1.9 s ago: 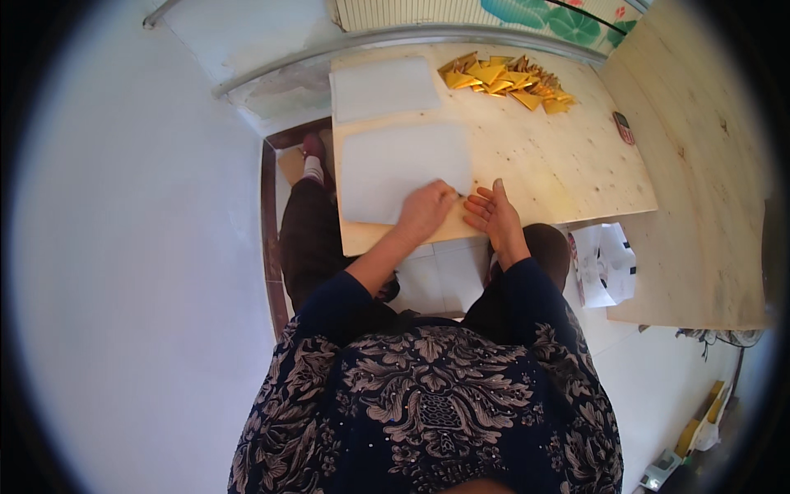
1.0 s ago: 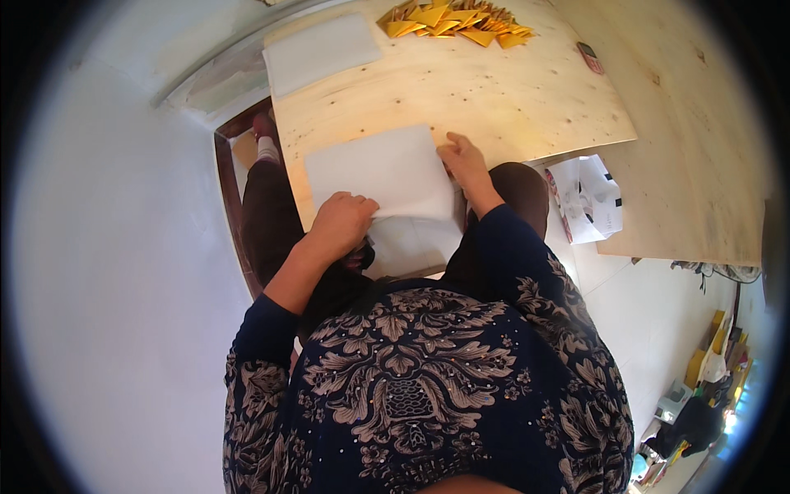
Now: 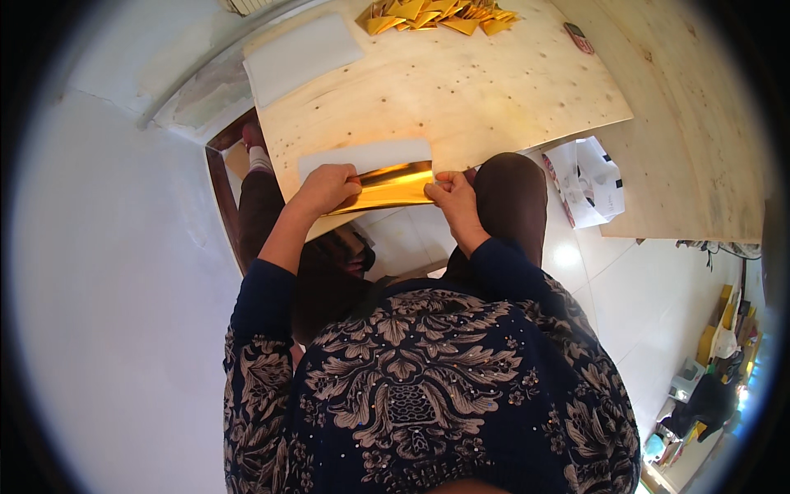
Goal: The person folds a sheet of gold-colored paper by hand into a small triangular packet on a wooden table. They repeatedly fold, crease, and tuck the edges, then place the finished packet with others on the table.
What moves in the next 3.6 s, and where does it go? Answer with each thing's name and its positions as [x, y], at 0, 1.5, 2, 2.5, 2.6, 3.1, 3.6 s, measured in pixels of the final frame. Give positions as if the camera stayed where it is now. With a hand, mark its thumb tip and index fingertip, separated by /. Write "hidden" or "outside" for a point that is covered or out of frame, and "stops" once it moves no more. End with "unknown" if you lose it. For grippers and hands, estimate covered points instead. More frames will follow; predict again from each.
gold foil paper sheet with white back: [374, 182] [368, 264] [389, 278] stops
left hand: [354, 191]/[347, 188] [369, 248]/[353, 228] [403, 250]/[399, 241] stops
right hand: [426, 187]/[435, 180] [405, 237]/[410, 234] [411, 251]/[414, 243] [407, 259]/[413, 247] stops

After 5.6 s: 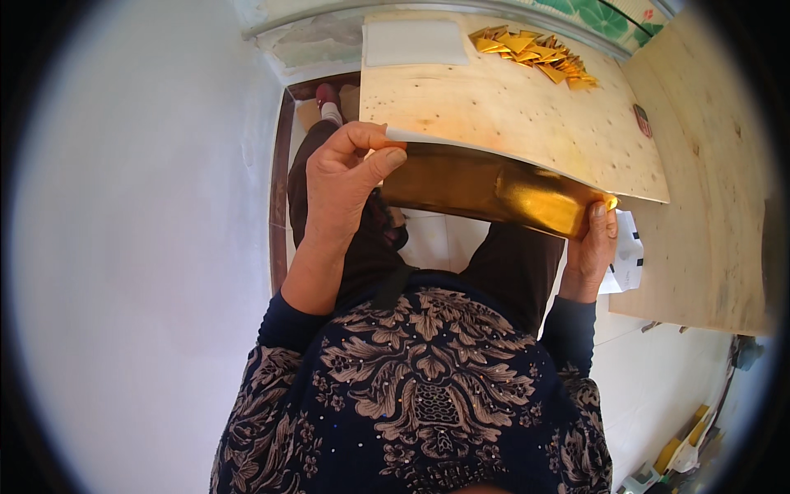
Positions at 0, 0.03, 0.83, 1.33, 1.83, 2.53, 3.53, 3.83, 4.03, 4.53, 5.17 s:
gold foil paper sheet with white back: [494, 186] [493, 186] [487, 180] [486, 184] [482, 182] [478, 186] [478, 186] [459, 176] [463, 174] [457, 155] [430, 148]
left hand: [399, 152]/[390, 139] [399, 152]/[389, 138] [393, 140]/[389, 134] [391, 142]/[385, 138] [390, 146]/[387, 143] [385, 149]/[383, 146] [384, 152]/[380, 154] [366, 143]/[367, 139] [358, 141]/[359, 141] [368, 125]/[368, 127] [375, 130]/[371, 131]
right hand: [600, 208]/[593, 190] [599, 208]/[592, 190] [595, 203]/[590, 184] [591, 207]/[585, 185] [590, 206]/[584, 182] [585, 196]/[578, 181] [579, 189]/[570, 178] [562, 182]/[555, 181] [563, 176]/[554, 179] [539, 151]/[531, 154] [480, 141]/[486, 132]

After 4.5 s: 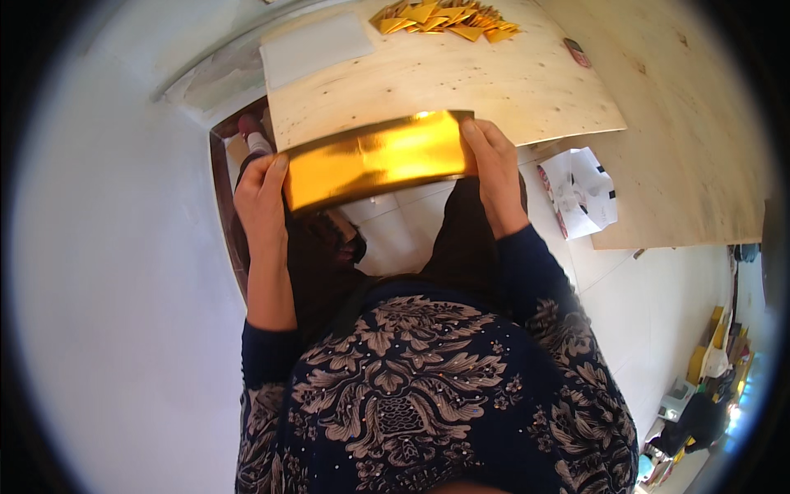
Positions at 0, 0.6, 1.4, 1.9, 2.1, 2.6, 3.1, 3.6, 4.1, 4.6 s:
gold foil paper sheet with white back: [379, 158] [359, 151] [364, 147] [366, 150] [363, 151] [368, 144] [358, 150] [358, 152] [369, 146] [366, 148]
left hand: [279, 159]/[282, 160] [299, 151]/[296, 153] [353, 127]/[348, 113] [355, 160]/[325, 140] [340, 166]/[309, 147] [336, 171]/[309, 148] [352, 160]/[325, 138] [339, 159]/[312, 139] [333, 164]/[309, 141] unknown
right hand: [467, 124]/[459, 129] [409, 126]/[412, 115] [397, 159]/[406, 123] [397, 159]/[409, 124] [398, 154]/[409, 120] [307, 159]/[313, 133] [394, 148]/[400, 118] [396, 147]/[401, 119] [312, 158]/[318, 131] [401, 134]/[409, 107]

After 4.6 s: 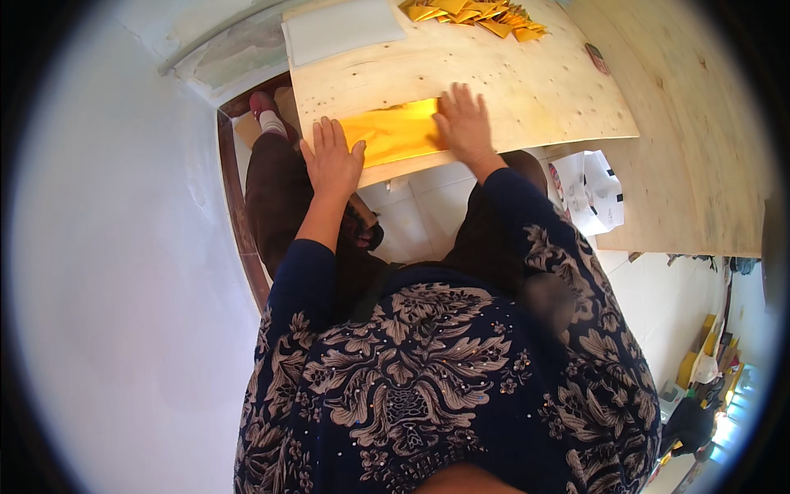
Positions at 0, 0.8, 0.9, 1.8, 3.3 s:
gold foil paper sheet with white back: [393, 133] [385, 131] [385, 133] [443, 147] [439, 162]
right hand: [429, 123]/[439, 96] [439, 171]/[440, 135] [439, 171]/[440, 135] [472, 162]/[480, 132] [493, 147]/[491, 144]

